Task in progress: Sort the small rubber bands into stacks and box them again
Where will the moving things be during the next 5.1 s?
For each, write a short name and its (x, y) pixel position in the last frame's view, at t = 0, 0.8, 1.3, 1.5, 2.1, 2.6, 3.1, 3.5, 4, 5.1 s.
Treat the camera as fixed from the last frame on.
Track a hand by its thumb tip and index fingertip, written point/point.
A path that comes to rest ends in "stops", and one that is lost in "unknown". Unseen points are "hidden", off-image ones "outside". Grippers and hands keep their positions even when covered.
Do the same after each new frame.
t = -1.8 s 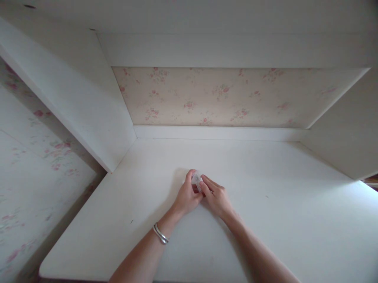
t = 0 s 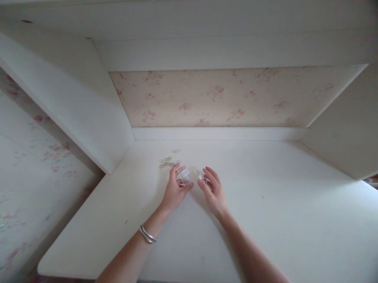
clear plastic box: (184, 177) (186, 181) (191, 194) (191, 194) (189, 188) (190, 187) (187, 186) (189, 187) (190, 181) (190, 195)
clear plastic lid: (200, 175) (194, 180) (194, 189) (193, 189) (191, 179) (191, 178) (190, 179) (192, 181) (193, 176) (191, 192)
left hand: (193, 183)/(180, 165) (193, 187)/(186, 172) (193, 186)/(191, 175) (189, 181)/(192, 178) (185, 179)/(186, 172) (185, 179)/(186, 173) (189, 182)/(185, 171) (190, 183)/(186, 172) (194, 187)/(195, 183) (189, 181)/(191, 187)
right hand: (200, 182)/(202, 171) (198, 184)/(194, 177) (201, 180)/(199, 173) (201, 180)/(197, 177) (198, 183)/(199, 172) (197, 184)/(199, 172) (195, 185)/(198, 173) (200, 180)/(200, 172) (200, 179)/(200, 171) (199, 180)/(196, 189)

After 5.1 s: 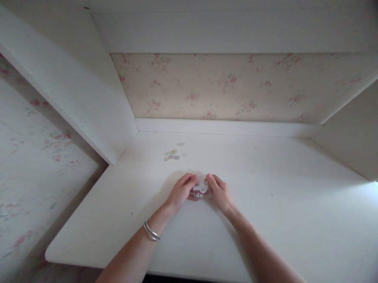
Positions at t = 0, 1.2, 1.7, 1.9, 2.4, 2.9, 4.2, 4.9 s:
clear plastic box: (201, 191) (272, 160) (276, 163) (278, 165) stops
clear plastic lid: (201, 187) (272, 158) (276, 161) (278, 162) (281, 164) stops
left hand: (198, 176)/(199, 182) (197, 176)/(196, 176) (197, 177)/(197, 176) (197, 178)/(197, 177) (199, 181)/(200, 184) (201, 183)/(202, 187) (166, 162)/(165, 160) (165, 160)/(165, 161)
right hand: (209, 175)/(204, 183) (277, 160)/(276, 161) unknown

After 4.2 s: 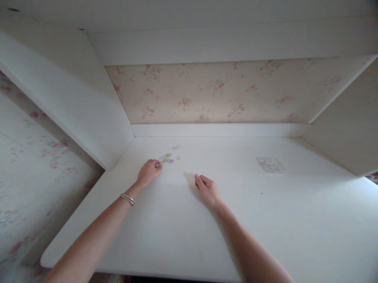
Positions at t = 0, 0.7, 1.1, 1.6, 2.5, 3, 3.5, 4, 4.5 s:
bunch of colored rubber bands: (167, 158) (167, 158) (167, 158) (167, 158) (180, 157) (188, 157) (200, 171) (194, 169) (194, 170)
pink rubber band: (161, 163) (160, 162) (171, 169) (197, 187) (200, 182) stops
left hand: (160, 165)/(159, 164) (159, 164)/(160, 165) (170, 171)/(171, 172) (197, 190)/(200, 191) (173, 156)/(168, 150) (194, 162)/(192, 157) (202, 174)/(203, 168) (193, 150)/(192, 149) (186, 157)/(189, 159)
right hand: (197, 176)/(197, 187) (196, 176)/(196, 187) (198, 174)/(197, 185) (223, 165)/(219, 174) (214, 166)/(210, 176) (214, 166)/(210, 175) (215, 166)/(210, 176) (215, 166)/(209, 175) (212, 168)/(208, 177)

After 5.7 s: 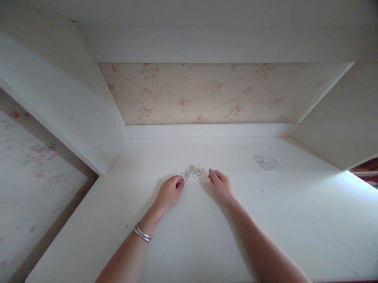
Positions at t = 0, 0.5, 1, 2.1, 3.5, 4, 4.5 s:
pink rubber band: (184, 178) (185, 183) (186, 185) (189, 194) stops
pink rubber band: (201, 170) (201, 170) (201, 170) (196, 180) (188, 193) stops
pink rubber band: hidden (183, 174) (183, 174) (183, 174) (183, 174) (182, 177) (186, 187)
left hand: (183, 182)/(185, 182) (184, 184)/(186, 185) (185, 185)/(186, 186) (181, 183)/(183, 184) (182, 183)/(184, 181) (182, 182)/(183, 180) (184, 188)/(186, 190)
right hand: (210, 170)/(209, 180) (210, 171)/(209, 180) (204, 175)/(201, 179) (199, 182)/(198, 186) (193, 196)/(190, 199) (201, 191)/(194, 192) (200, 189)/(194, 190)

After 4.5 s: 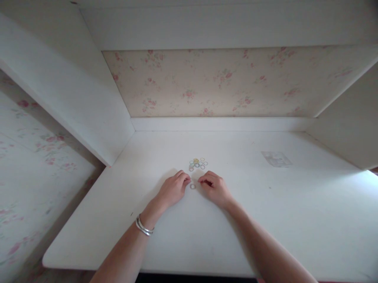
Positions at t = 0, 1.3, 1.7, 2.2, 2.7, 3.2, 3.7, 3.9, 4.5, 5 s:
orange rubber band: (191, 168) (191, 170) (193, 174) (195, 174) (195, 174) (195, 174) (195, 174) (195, 174) (198, 172) (201, 176)
right hand: (204, 182)/(198, 183) (197, 176)/(191, 171) (198, 176)/(195, 178) (201, 174)/(197, 175) (196, 188)/(191, 188) (195, 190)/(192, 190) (197, 188)/(193, 187) (204, 177)/(201, 178) (205, 179)/(200, 172) (205, 178)/(202, 180)

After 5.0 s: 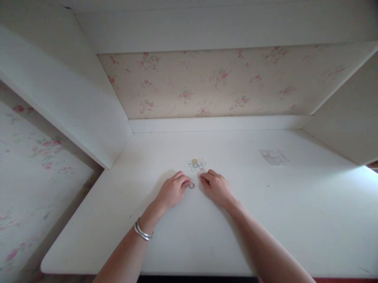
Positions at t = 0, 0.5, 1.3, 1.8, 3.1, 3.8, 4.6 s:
orange rubber band: (200, 176) (199, 176) (189, 185) stops
purple rubber band: (201, 167) (201, 167) (201, 167) (201, 167) (201, 167) (200, 167) (199, 176)
left hand: (189, 182)/(191, 185) (191, 186)/(194, 189) (184, 176)/(186, 177) stops
right hand: (203, 178)/(201, 180) (203, 178)/(200, 180) (194, 186)/(191, 189) (193, 188)/(189, 189) (198, 180)/(197, 182) (204, 176)/(201, 168) (203, 177)/(201, 179)

